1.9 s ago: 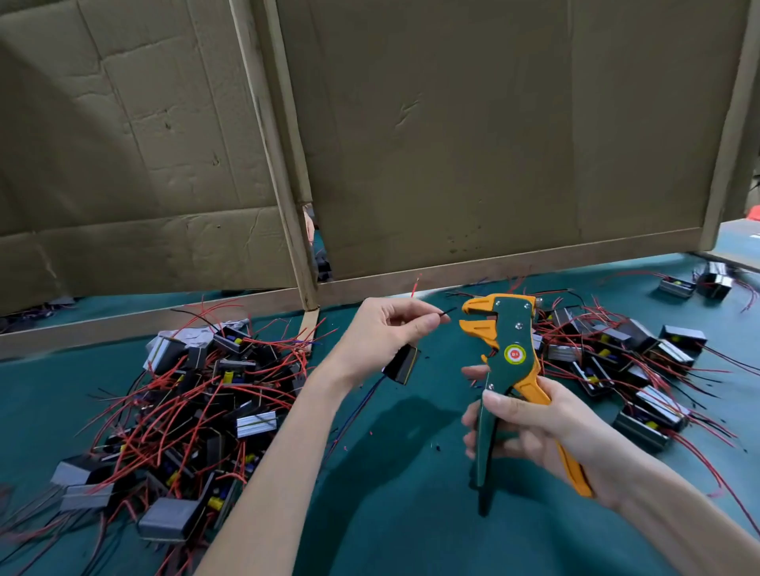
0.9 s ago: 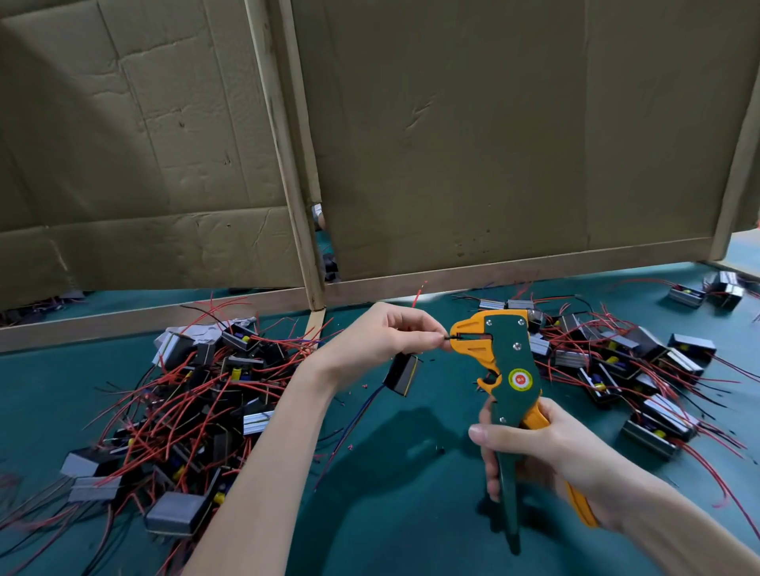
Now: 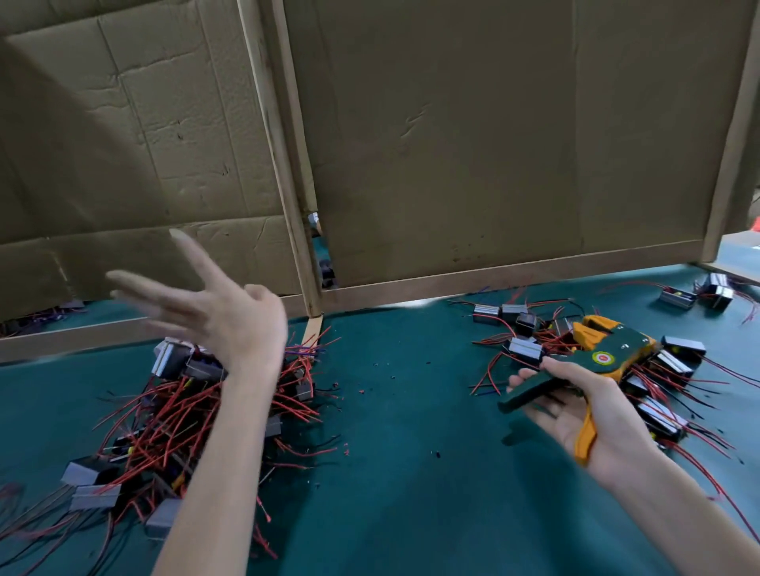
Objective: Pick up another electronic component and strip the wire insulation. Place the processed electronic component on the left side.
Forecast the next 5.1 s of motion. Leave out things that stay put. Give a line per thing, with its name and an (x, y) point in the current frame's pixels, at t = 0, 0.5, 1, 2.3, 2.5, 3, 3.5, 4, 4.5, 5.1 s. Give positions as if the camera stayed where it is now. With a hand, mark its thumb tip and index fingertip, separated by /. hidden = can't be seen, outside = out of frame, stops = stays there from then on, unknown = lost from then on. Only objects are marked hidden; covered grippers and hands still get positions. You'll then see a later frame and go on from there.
green and orange wire stripper: (602, 359) (625, 360) (586, 356) (480, 409) (476, 417) (474, 418) (476, 421) (477, 409) (470, 421) (472, 430)
small black wired component: (526, 350) (526, 350) (408, 364) (372, 453) (368, 452) (368, 460) (366, 461) (374, 463) (363, 449) (357, 459)
left hand: (243, 289)/(174, 234) (519, 350)/(526, 320) (411, 363)/(397, 372) (393, 385)/(398, 392) (394, 386)/(397, 396) (399, 388)/(405, 403) (397, 394)/(405, 406) (370, 380)/(379, 407) (385, 381)/(399, 400) (395, 388)/(399, 415)
right hand: (539, 364)/(534, 366) (559, 362)/(555, 361) (527, 370)/(523, 373) (464, 491)/(456, 483) (452, 499)/(450, 493) (451, 509)/(447, 496) (442, 508)/(455, 501) (425, 491)/(431, 481) (441, 509)/(437, 497) (430, 517)/(452, 515)

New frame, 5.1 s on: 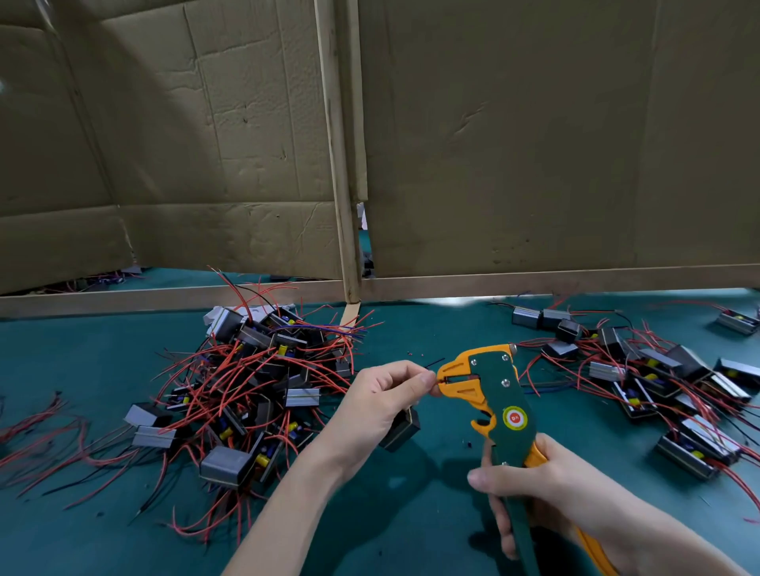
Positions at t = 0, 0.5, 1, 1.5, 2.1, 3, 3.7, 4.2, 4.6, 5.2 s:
green and orange wire stripper: (514, 418) (546, 382) (642, 368) (643, 367) (642, 369) (577, 365) (559, 371) (549, 378) stops
small black wired component: (401, 429) (401, 406) hidden hidden hidden hidden hidden hidden hidden hidden
small black wired component: (560, 350) (560, 350) (560, 350) (560, 350) (560, 350) (457, 361) (447, 347) (453, 360) (454, 369) (446, 362)
left hand: (439, 371)/(441, 396) (421, 356)/(435, 368) (316, 308)/(285, 271) (524, 374)/(527, 381) (407, 373)/(430, 381) (468, 342)/(476, 342) (456, 313)/(479, 328) (471, 333)/(473, 330) (469, 339)/(462, 337) (472, 333)/(479, 335)
right hand: (466, 493)/(487, 497) (500, 451)/(484, 429) (576, 379)/(573, 374) (583, 376)/(580, 368) (584, 376)/(576, 369) (537, 402)/(509, 384) (519, 427)/(495, 401) (512, 434)/(487, 412) (515, 429)/(492, 410) (510, 436)/(486, 412)

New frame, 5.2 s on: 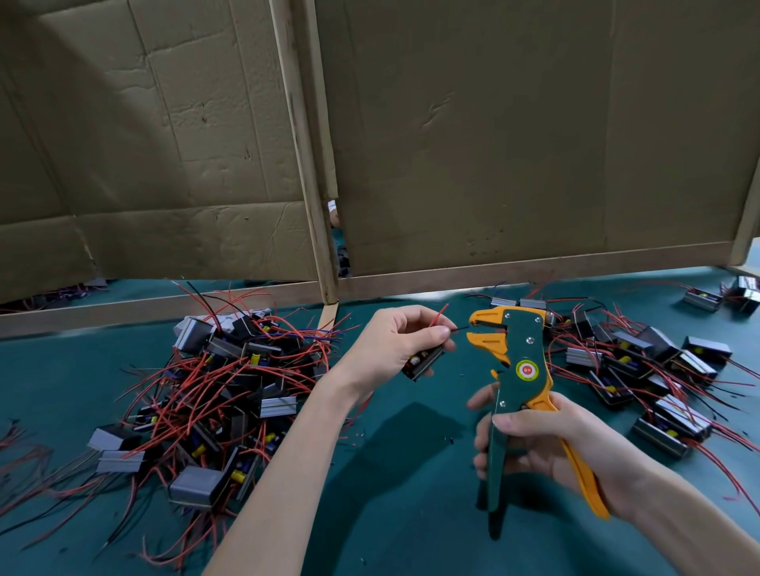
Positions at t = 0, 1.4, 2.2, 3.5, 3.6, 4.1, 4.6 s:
green and orange wire stripper: (526, 369) (530, 369) (524, 384) (635, 359) (633, 359) (618, 356) (616, 359)
small black wired component: (423, 360) (414, 359) (409, 370) (207, 307) stops
small black wired component: (502, 303) (502, 303) (502, 303) (502, 303) (502, 303) (466, 339) (429, 375)
left hand: (448, 329)/(454, 330) (449, 325)/(468, 336) (446, 346)/(456, 364) (445, 322)/(441, 308) (478, 336)/(473, 308) (501, 318)/(504, 302) (416, 356)/(416, 362)
right hand: (488, 432)/(464, 408) (496, 438)/(479, 420) (474, 450)/(491, 454) (571, 363)/(571, 358) (571, 363)/(570, 359) (565, 367)/(550, 361) (558, 368)/(548, 365)

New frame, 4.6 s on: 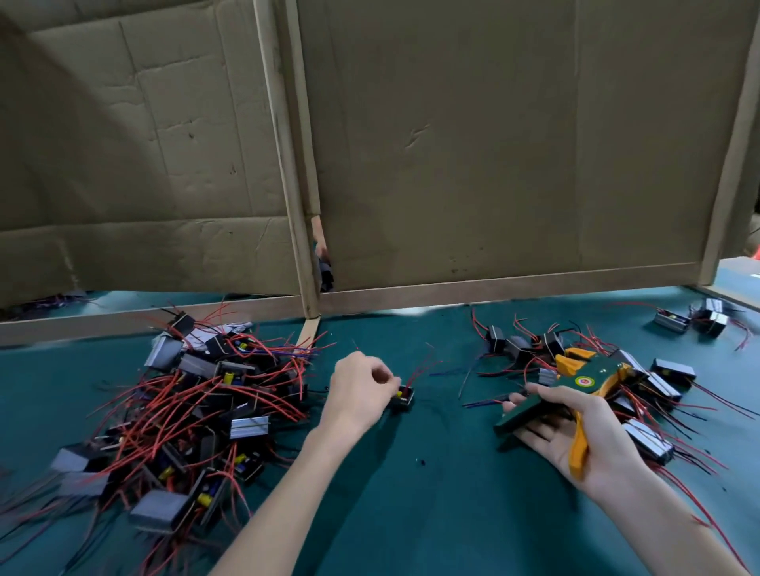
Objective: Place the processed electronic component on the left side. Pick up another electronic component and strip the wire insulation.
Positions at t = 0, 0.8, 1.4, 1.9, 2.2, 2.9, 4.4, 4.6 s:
green and orange wire stripper: (583, 382) (522, 377) (495, 397) (494, 401) (492, 405) (525, 378) (502, 387) (533, 376)
small black wired component: (403, 397) (388, 373) (372, 384) (373, 391) (376, 396) (384, 396) (344, 370) (251, 320)
left hand: (392, 376)/(392, 382) (411, 334)/(404, 331) (413, 342)/(418, 343) (427, 353)/(418, 358) (429, 362)/(423, 368) (393, 336)/(397, 358) (385, 324)/(395, 333) (245, 256)/(265, 250)
right hand: (529, 391)/(520, 387) (494, 420)/(458, 407) (455, 459)/(431, 427) (453, 463)/(432, 439) (457, 472)/(443, 455) (488, 436)/(464, 408) (453, 456)/(441, 420) (490, 410)/(477, 401)

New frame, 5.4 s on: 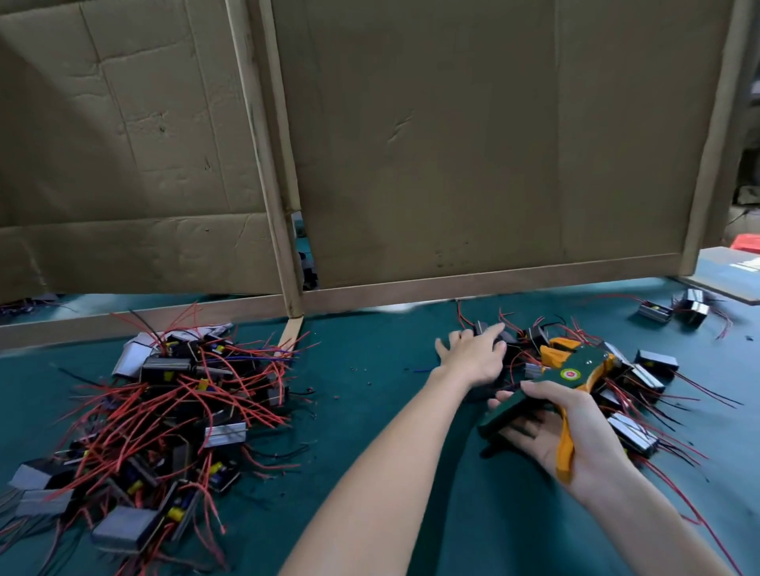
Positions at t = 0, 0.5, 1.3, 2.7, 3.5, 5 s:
green and orange wire stripper: (569, 374) (565, 374) (541, 378) (484, 391) (513, 378) (481, 393)
small black wired component: hidden hidden hidden (367, 387) (372, 392) (323, 353)
left hand: (498, 345)/(498, 329) (453, 321)/(446, 330) (437, 388)/(430, 368) (420, 343)/(418, 347) (406, 335)/(419, 353) (355, 301)/(368, 308)
right hand: (515, 387)/(514, 386) (511, 388)/(512, 386) (492, 399)/(489, 398) (449, 463)/(434, 436) (454, 426)/(442, 408) (429, 469)/(421, 437)

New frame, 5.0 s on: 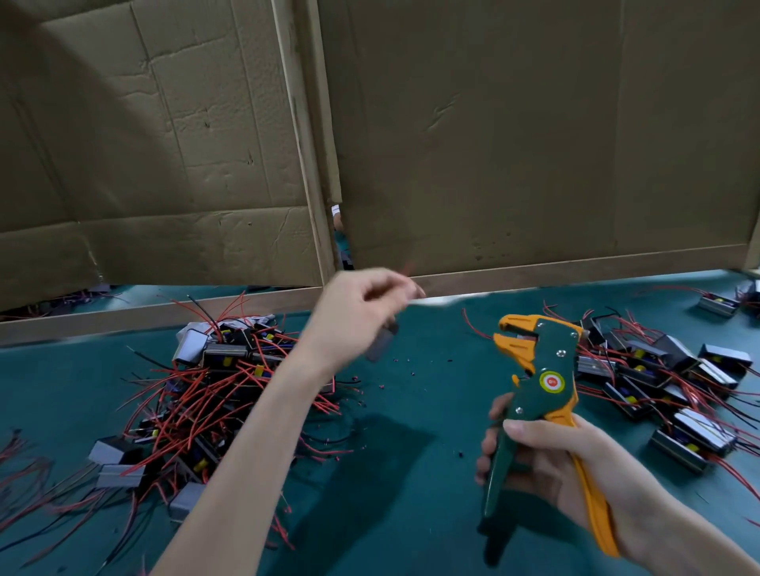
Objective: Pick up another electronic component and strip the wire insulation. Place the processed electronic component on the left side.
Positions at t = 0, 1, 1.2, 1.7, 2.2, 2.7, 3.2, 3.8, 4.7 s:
green and orange wire stripper: (550, 382) (638, 368) (635, 368) (629, 372) (633, 370) (631, 372) (624, 375) (612, 378) (576, 371)
small black wired component: (535, 337) (535, 337) (535, 337) (535, 337) (502, 350) (470, 362) (438, 375) (451, 414) (432, 382)
left hand: (411, 289)/(425, 296) (417, 346)/(430, 332) (408, 373)/(401, 359) (438, 368)/(432, 339) (533, 324)/(540, 336) (534, 341)/(530, 343) (430, 382)/(442, 336) (395, 362)/(429, 359) (459, 338)/(452, 335)
right hand: (496, 458)/(484, 426) (569, 375)/(569, 374) (568, 377)/(566, 376) (562, 381)/(560, 379) (565, 380)/(561, 378) (565, 382)/(559, 378) (559, 387)/(553, 384) (550, 392)/(547, 389) (528, 411)/(514, 408)

